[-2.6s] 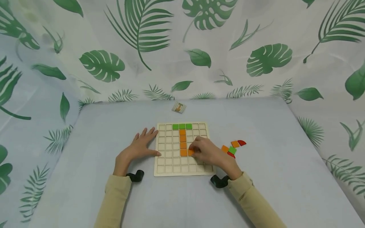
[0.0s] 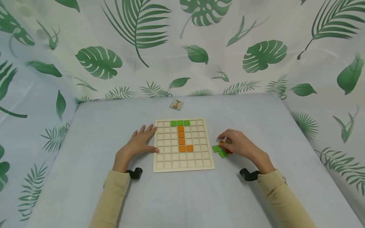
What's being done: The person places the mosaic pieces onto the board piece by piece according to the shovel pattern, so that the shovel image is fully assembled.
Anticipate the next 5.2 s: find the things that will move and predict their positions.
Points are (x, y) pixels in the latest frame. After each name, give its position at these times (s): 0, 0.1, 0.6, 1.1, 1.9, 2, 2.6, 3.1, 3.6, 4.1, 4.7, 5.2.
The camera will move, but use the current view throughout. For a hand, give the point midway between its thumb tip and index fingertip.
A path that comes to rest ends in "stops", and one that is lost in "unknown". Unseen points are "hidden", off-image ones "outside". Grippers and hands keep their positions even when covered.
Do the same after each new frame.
orange square tile: (222, 144) (222, 144) (222, 144) (221, 143) (212, 143) (208, 143) (194, 142) (184, 144) (176, 148) stops
right hand: (225, 142) (226, 143) (227, 145) (227, 144) (218, 141) (215, 141) (201, 141) (191, 144) (182, 148) stops

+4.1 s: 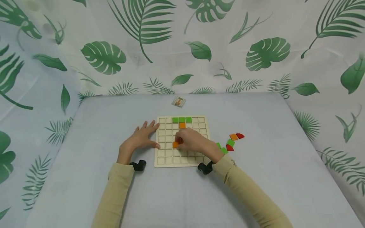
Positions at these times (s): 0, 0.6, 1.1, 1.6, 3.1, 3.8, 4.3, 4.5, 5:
orange square tile: (233, 137) (233, 137) (233, 137) (233, 137) (233, 137) (234, 136) (231, 136) (226, 137) (213, 137)
right hand: (183, 145) (183, 146) (182, 145) (191, 144) (235, 138) (238, 138) (235, 134) (232, 134) (220, 136)

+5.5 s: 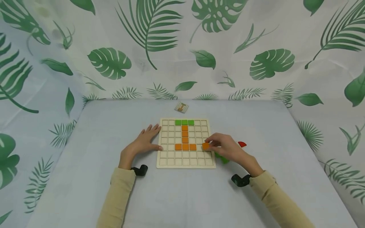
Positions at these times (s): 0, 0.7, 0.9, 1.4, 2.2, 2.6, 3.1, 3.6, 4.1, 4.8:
orange square tile: (206, 146) (194, 148) (192, 150) (189, 152) stops
right hand: (213, 146) (201, 149) (199, 151) (195, 152) (193, 154) (191, 154) (191, 152) (200, 152) (212, 152) (223, 153)

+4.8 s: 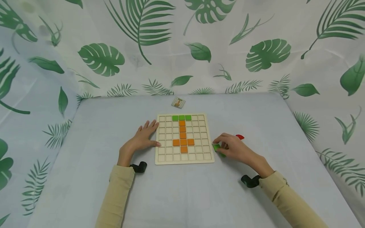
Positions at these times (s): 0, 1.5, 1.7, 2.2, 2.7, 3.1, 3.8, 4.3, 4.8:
green square tile: (217, 148) (215, 146) (212, 146) (205, 146) (199, 147) (195, 148) (191, 149) stops
right hand: (221, 148) (221, 144) (219, 145) (212, 146) (207, 147) (203, 148) (198, 149) (199, 150) (206, 150)

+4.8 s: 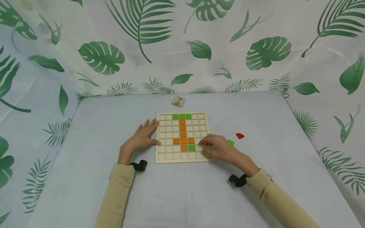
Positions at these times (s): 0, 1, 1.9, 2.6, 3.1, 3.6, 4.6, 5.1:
green square tile: hidden (223, 151) (223, 148) (219, 144) (213, 143) (206, 145) (193, 148) (188, 153)
right hand: (207, 148) (227, 150) (227, 149) (225, 144) (219, 144) (212, 145) (199, 149) (193, 154)

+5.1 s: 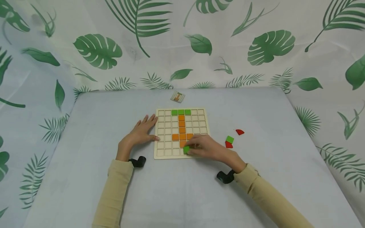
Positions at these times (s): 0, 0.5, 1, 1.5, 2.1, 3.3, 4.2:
right hand: (192, 151) (190, 152) (191, 153) (193, 152) (206, 147) (233, 138) (229, 136)

